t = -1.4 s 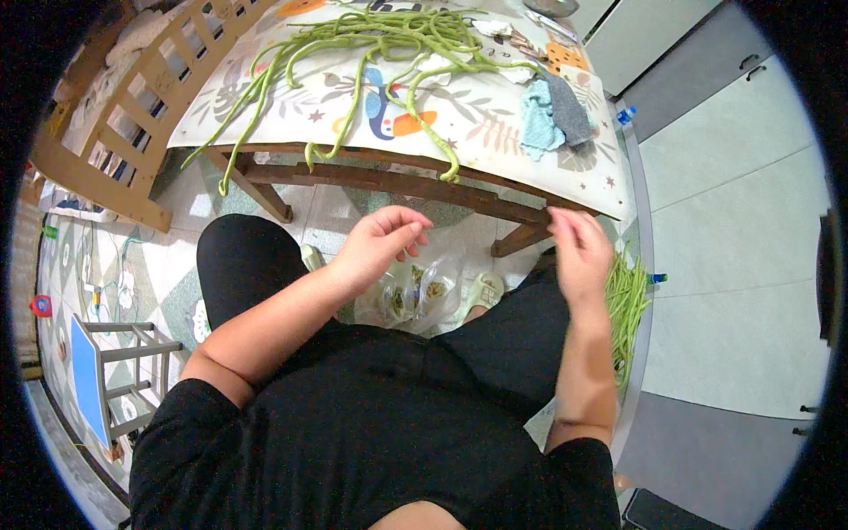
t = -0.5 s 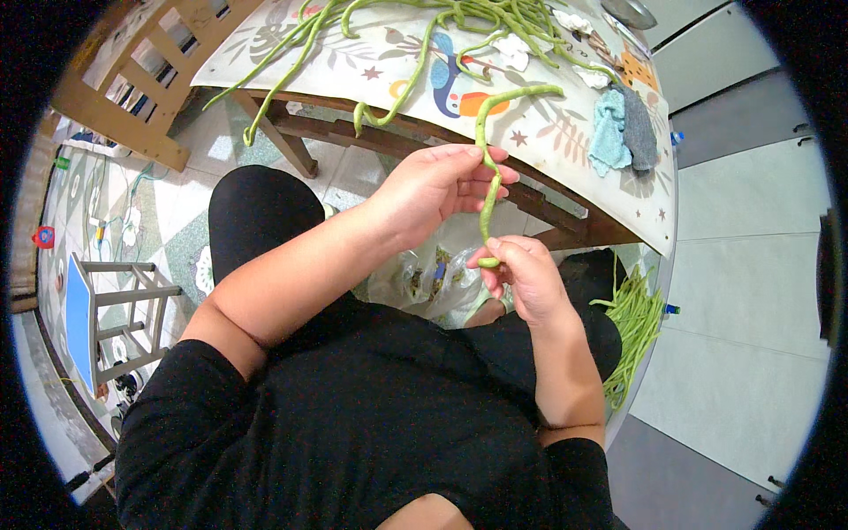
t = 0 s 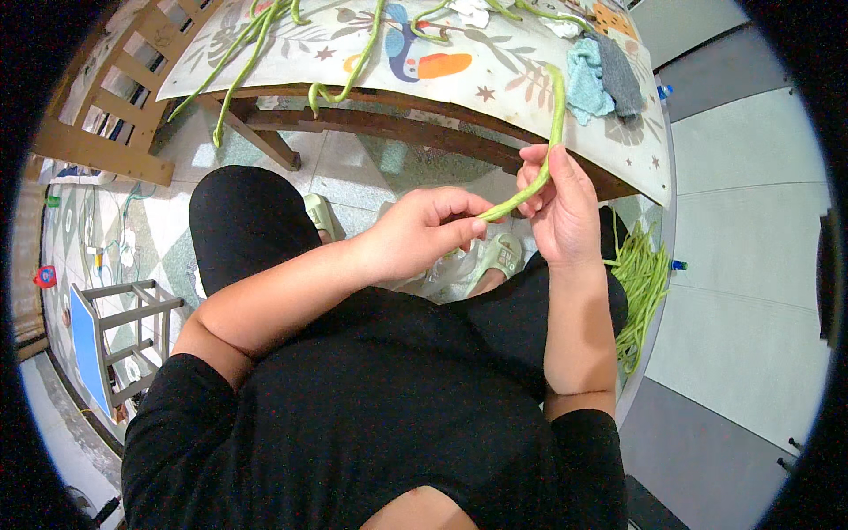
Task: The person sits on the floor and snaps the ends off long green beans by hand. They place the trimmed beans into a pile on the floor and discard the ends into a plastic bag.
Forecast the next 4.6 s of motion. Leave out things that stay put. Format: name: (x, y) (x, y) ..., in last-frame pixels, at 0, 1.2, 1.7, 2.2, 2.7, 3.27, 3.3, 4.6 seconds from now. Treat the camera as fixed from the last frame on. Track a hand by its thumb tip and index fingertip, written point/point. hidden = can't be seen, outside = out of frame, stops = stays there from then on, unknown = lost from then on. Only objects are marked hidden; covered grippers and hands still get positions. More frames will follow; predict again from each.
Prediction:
long green bean: (546, 170) (513, 211) (571, 157) (560, 160) (525, 166) (461, 189) (460, 187) (636, 320)
snapped-off bean end: hidden hidden (465, 233) (399, 208) hidden hidden hidden hidden
left hand: (485, 222)/(494, 225) (454, 195)/(457, 215) (469, 230)/(471, 239) (383, 149)/(391, 161) (436, 193)/(444, 190) (437, 160)/(454, 151) (432, 156)/(450, 149) (392, 263)/(398, 239)
right hand: (564, 147)/(524, 153) (479, 211)/(490, 200) (553, 152)/(530, 165) (542, 155)/(520, 167) (493, 178)/(484, 186) (458, 221)/(476, 219) (458, 220)/(474, 218) (620, 297)/(625, 298)

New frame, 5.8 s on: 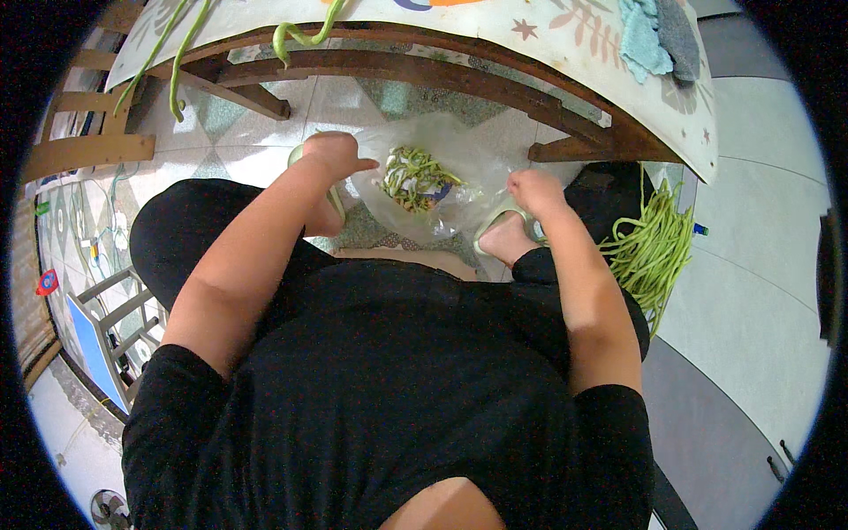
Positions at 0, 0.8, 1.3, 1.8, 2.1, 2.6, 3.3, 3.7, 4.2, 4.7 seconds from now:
long green bean: (327, 21) outside (438, 17) (476, 29) (520, 22) (441, 66) (419, 77) (468, 99) (631, 119) (736, 308)
left hand: (372, 167)/(341, 162) (332, 44)/(326, 46) (412, 177)/(427, 190) (425, 180)/(433, 169) (435, 204)/(434, 201) (427, 46)/(472, 58) (394, 52)/(441, 68) (429, 62)/(474, 48) (372, 9)/(477, 29) (479, 133)/(496, 139)
right hand: (517, 190)/(518, 188) (458, 189)/(459, 166) (461, 104)/(414, 110) (476, 108)/(456, 105) (557, 106)/(526, 103) (468, 218)/(459, 212) (463, 215)/(458, 206) (458, 207)/(448, 212) (669, 183)/(649, 167) (747, 296)/(748, 291)

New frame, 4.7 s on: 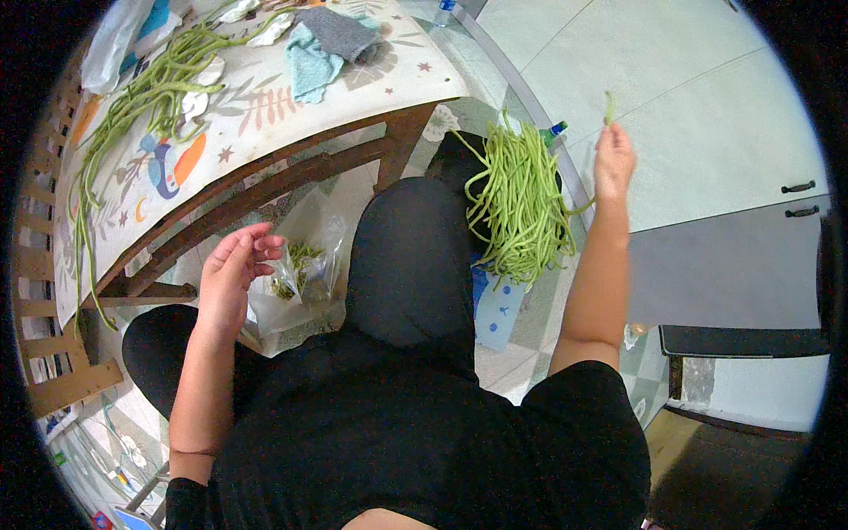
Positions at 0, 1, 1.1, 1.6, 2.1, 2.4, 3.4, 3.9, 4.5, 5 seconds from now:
long green bean: (607, 148) (542, 189) hidden hidden hidden hidden hidden hidden hidden hidden
pale bumpy long bean: hidden hidden hidden hidden (168, 140) (169, 176) (179, 168) (171, 171) (168, 173) (181, 174)
left hand: (246, 235)/(267, 227) (259, 245)/(273, 238) (258, 245)/(272, 237) (246, 244)/(262, 236) (213, 242)/(221, 223) (178, 191)/(194, 186) (219, 200)/(230, 207) (229, 209)/(236, 222) (223, 217)/(230, 220) (262, 245)/(260, 248)
right hand: (605, 129)/(607, 125) (538, 186)/(544, 180) (531, 172)/(538, 167) (257, 97)/(256, 85) (204, 158)/(207, 150) (231, 216)/(241, 213) (238, 225)/(245, 232) (249, 201)/(259, 215) (288, 220)/(284, 207) (230, 213)/(222, 199)

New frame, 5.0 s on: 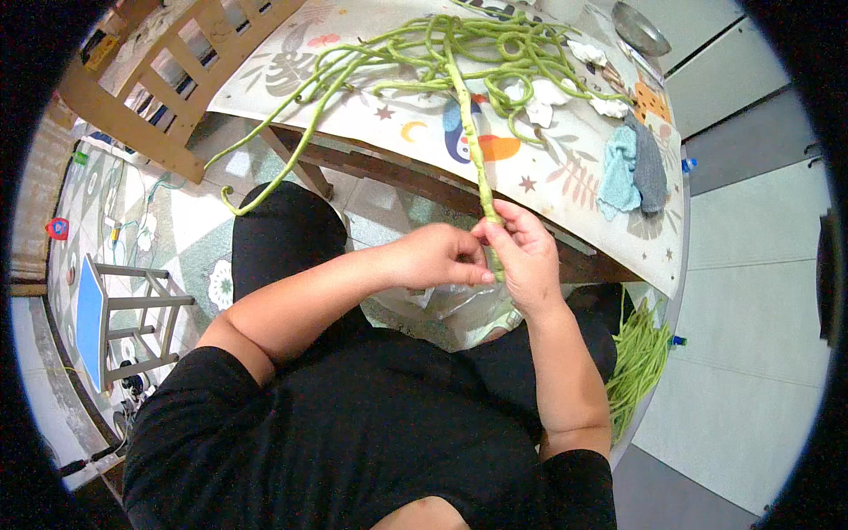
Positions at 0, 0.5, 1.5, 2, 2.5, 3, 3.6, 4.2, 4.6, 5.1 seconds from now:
pale bumpy long bean: (474, 146) (442, 143) (455, 131) (463, 144) (485, 172) (488, 251) (500, 245) (493, 246) (501, 243) (485, 258)
left hand: (485, 273)/(475, 268) (430, 67)/(446, 61) (407, 38)/(434, 40) (500, 125)/(503, 112) (425, 136)/(443, 129) (467, 255)/(472, 242) (478, 247)/(494, 233) (479, 246)/(485, 237) (477, 241)/(485, 230) (483, 271)/(480, 254)
right hand: (489, 226)/(486, 203) (467, 248)/(464, 221) (498, 238)/(478, 232) (479, 255)/(458, 219) (507, 246)/(493, 233) (495, 262)/(500, 250) (504, 258)/(515, 248) (489, 260)/(482, 253) (506, 258)/(490, 242) (490, 278)/(489, 267)

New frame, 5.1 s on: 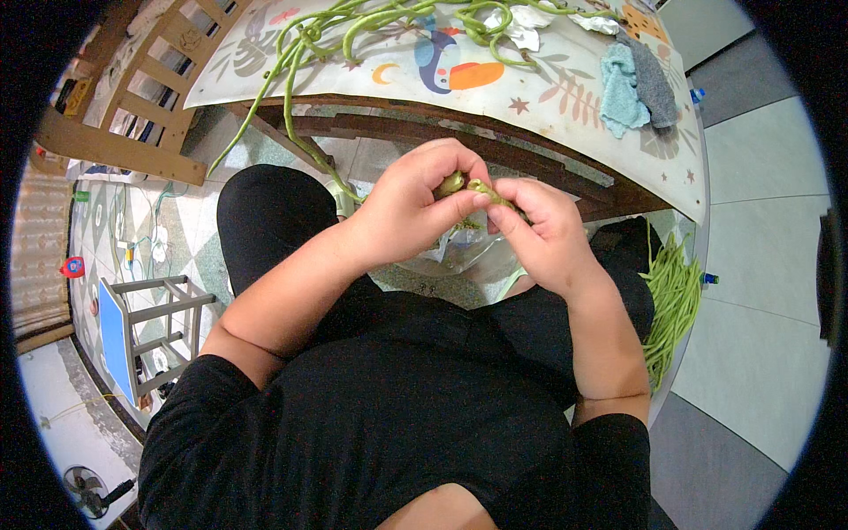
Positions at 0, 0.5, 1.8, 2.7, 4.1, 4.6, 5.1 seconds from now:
pale bumpy long bean: (482, 189) (483, 196) (490, 198) (492, 171) (481, 265) (473, 225) hidden
left hand: (482, 203)/(476, 185) (474, 197)/(471, 182) (469, 197)/(480, 185) (467, 173)/(477, 173) (412, 266)/(409, 258) (446, 233)/(453, 216) (407, 196)/(418, 191)
right hand: (492, 211)/(490, 200) (500, 209)/(488, 212) (495, 207)/(498, 198) (518, 170)/(512, 167) (487, 257)/(486, 255) (466, 188)/(463, 202) (480, 273)/(484, 263)

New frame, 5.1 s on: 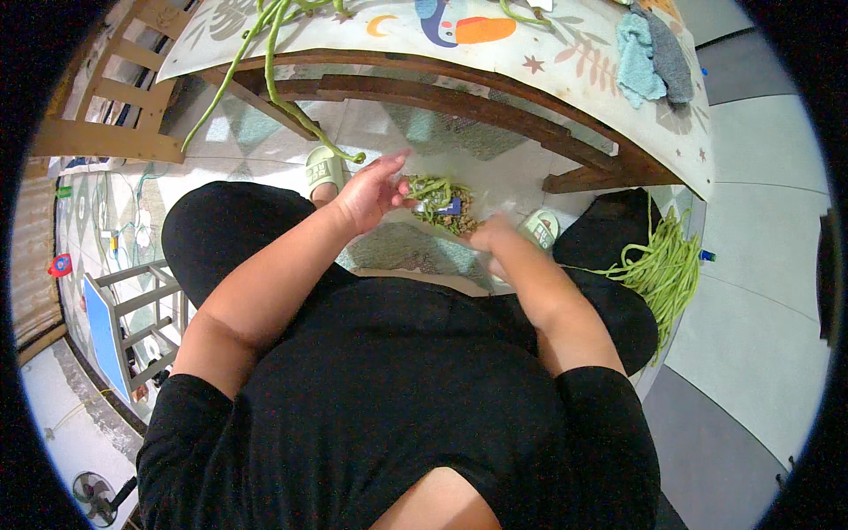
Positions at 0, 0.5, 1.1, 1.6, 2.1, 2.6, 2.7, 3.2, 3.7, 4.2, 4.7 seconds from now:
curly long green bean: hidden hidden hidden hidden outside outside hidden (631, 159) (513, 189) (543, 204) (623, 204)
left hand: (401, 161)/(411, 155) (417, 176)/(415, 180) (434, 184)/(429, 182) (340, 81)/(342, 79) (381, 81)/(390, 78) (426, 108)/(435, 110) (431, 111)/(438, 114) (438, 114)/(454, 116) (437, 143)/(466, 131) (441, 152)/(431, 160) (477, 217)/(481, 204)
right hand: (475, 240)/(479, 229) (505, 210)/(519, 205) outside outside outside unknown

